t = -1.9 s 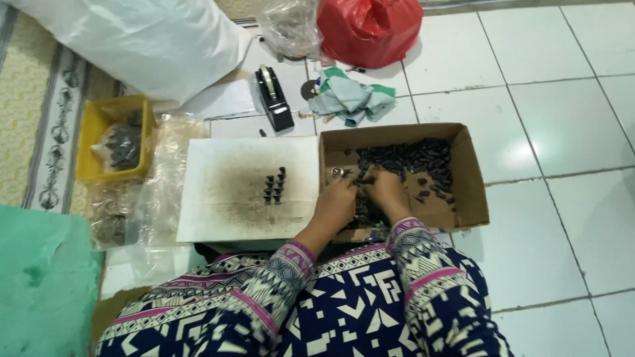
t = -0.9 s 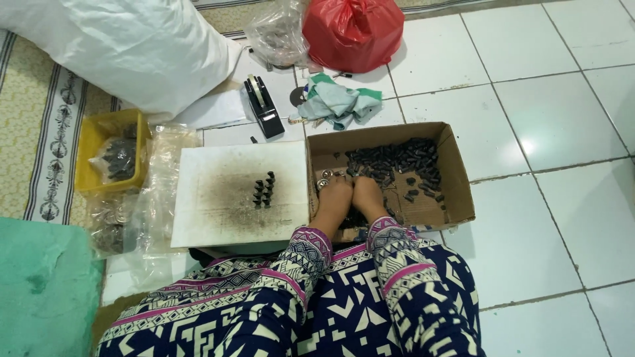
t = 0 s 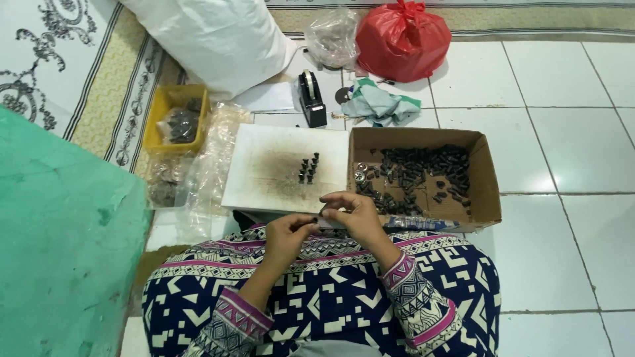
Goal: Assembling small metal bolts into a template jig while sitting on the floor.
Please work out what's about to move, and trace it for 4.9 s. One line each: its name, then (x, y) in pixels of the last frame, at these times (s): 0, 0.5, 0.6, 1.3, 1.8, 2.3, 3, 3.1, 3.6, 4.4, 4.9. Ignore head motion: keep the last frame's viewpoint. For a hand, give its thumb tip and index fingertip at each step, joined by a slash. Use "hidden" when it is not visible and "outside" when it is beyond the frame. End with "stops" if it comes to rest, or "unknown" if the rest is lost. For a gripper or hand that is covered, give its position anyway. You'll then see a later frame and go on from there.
small black bolt: (316, 219) (309, 219) (310, 220) (314, 233) (317, 224) (313, 229) (314, 227) (313, 223) (311, 154) (307, 155) (303, 153)
left hand: (316, 228)/(312, 220) (304, 229)/(302, 220) (303, 229)/(302, 219) (311, 241)/(313, 233) (310, 234)/(311, 225) (311, 238)/(312, 229) (314, 239)/(311, 216) (311, 233)/(309, 210) (290, 168)/(287, 146) (288, 162)/(286, 143) (318, 172)/(321, 160)
right hand: (323, 215)/(324, 198) (310, 220)/(307, 209) (311, 220)/(307, 210) (316, 237)/(310, 224) (316, 227)/(314, 211) (314, 233)/(306, 221) (316, 235)/(313, 220) (313, 229)/(312, 216) (309, 155)/(305, 143) (310, 151)/(298, 138) (399, 186)/(403, 174)

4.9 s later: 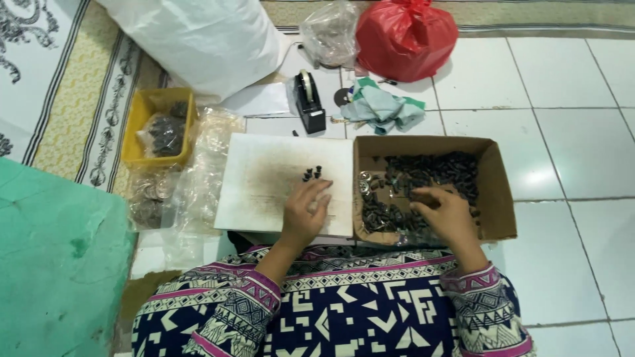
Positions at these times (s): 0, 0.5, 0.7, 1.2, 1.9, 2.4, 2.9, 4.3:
small black bolt: hidden hidden hidden hidden (339, 242) (321, 248) (323, 243) (323, 252)
left hand: (328, 195)/(331, 182) (390, 207)/(392, 203) (384, 204)/(384, 199) (388, 203)/(387, 200) (340, 255)/(339, 248) (316, 259)/(318, 253) stops
right hand: (413, 207)/(416, 193) (404, 201)/(403, 198) (401, 201)/(399, 204) (405, 199)/(403, 202) (349, 250)/(346, 241) (323, 257)/(321, 249) (325, 254)/(324, 245) (323, 259)/(324, 251)

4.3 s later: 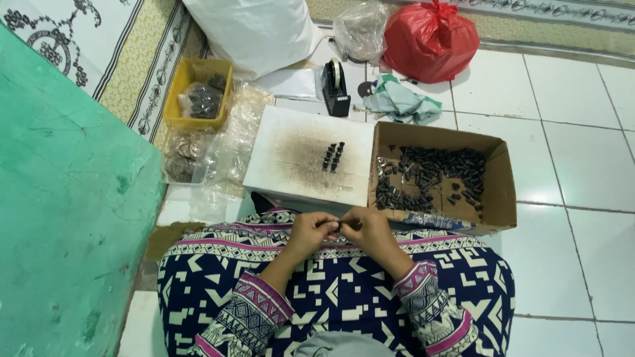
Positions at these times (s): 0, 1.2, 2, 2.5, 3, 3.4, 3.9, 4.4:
small black bolt: (339, 225) (316, 180) (307, 154) (310, 159) (318, 156) stops
left hand: (334, 225)/(338, 221) (312, 179)/(309, 174) (304, 160)/(303, 142) (303, 166)/(304, 142) (370, 196)/(383, 181) (390, 179)/(394, 176) (378, 176)/(379, 179) (405, 171)/(399, 166)
right hand: (342, 226)/(343, 219) (316, 178)/(318, 174) (315, 152)/(315, 151) (313, 157)/(317, 154) (430, 196)/(431, 193) (405, 194)/(404, 191) (405, 186)/(407, 183) (410, 176)/(409, 173)

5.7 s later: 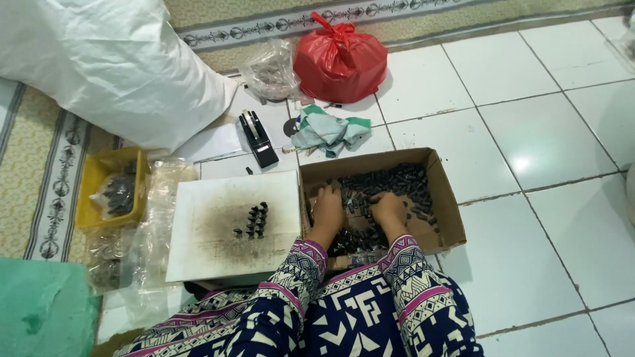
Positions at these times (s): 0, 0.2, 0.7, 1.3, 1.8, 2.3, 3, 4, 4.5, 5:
small black bolt: hidden hidden hidden (355, 201) (317, 228) (290, 268) (282, 268) (264, 213) (263, 220) (261, 218)
left hand: (336, 205)/(335, 195) (354, 202)/(358, 192) (352, 206)/(356, 197) (354, 207)/(353, 201) (312, 243)/(310, 234) (283, 286)/(281, 277) (267, 289)/(266, 279) (234, 227)/(235, 212) (237, 232)/(235, 217) (259, 231)/(239, 211)
right hand: (376, 207)/(374, 202) (387, 200)/(384, 196) (386, 201)/(380, 199) (358, 202)/(360, 190) (318, 236)/(320, 216) (283, 285)/(274, 267) (272, 283)/(270, 260) (253, 218)/(244, 203) (255, 223)/(245, 213) (333, 214)/(330, 196)

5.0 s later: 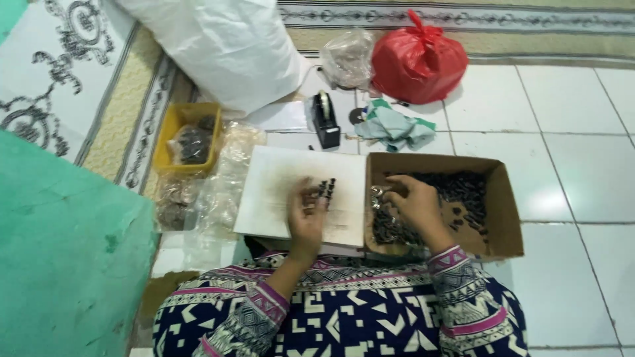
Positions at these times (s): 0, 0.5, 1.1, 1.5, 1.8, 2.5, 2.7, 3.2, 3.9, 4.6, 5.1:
small black bolt: hidden hidden hidden (406, 195) (367, 228) (333, 251) (331, 247) (329, 249) (311, 199) (306, 182) (312, 182)
left hand: (325, 199)/(310, 177) (413, 205)/(416, 196) (400, 205)/(403, 198) (402, 208)/(408, 190) (370, 232)/(374, 220) (330, 258)/(328, 251) (329, 256)/(327, 246) (325, 257)/(324, 250) (308, 207)/(306, 202) (296, 180)/(299, 169) (319, 193)/(324, 183)
right hand: (390, 198)/(389, 181) (435, 206)/(429, 201) (424, 197)/(418, 198) (414, 198)/(412, 190) (377, 232)/(370, 222) (334, 253)/(337, 233) (336, 250)/(337, 231) (332, 252)/(326, 234) (313, 203)/(313, 187) (315, 184)/(305, 168) (375, 184)/(372, 166)

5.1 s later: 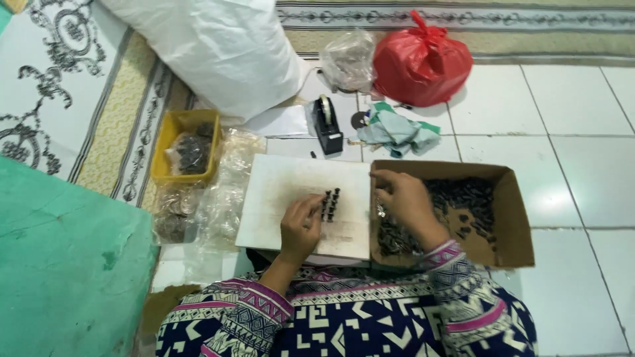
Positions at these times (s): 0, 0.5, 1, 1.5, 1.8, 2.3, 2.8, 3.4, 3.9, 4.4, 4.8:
small black bolt: hidden hidden hidden (413, 210) (381, 232) (350, 264) (331, 265) (301, 239) (303, 198) (311, 189) (314, 196)
left hand: (319, 207)/(324, 196) (415, 229)/(419, 223) (418, 216)/(412, 214) (411, 216)/(412, 210) (379, 237)/(380, 229) (349, 271)/(347, 261) (330, 272)/(327, 261) (301, 248)/(299, 233) (303, 208)/(293, 185) (294, 195)/(294, 177) (296, 201)/(296, 184)
right hand: (378, 195)/(374, 176) (441, 215)/(438, 211) (427, 205)/(425, 208) (410, 214)/(414, 210) (382, 235)/(382, 223) (353, 260)/(351, 244) (333, 267)/(324, 253) (304, 238)/(299, 228) (307, 195)/(301, 177) (320, 183)/(311, 175) (329, 184)/(320, 173)

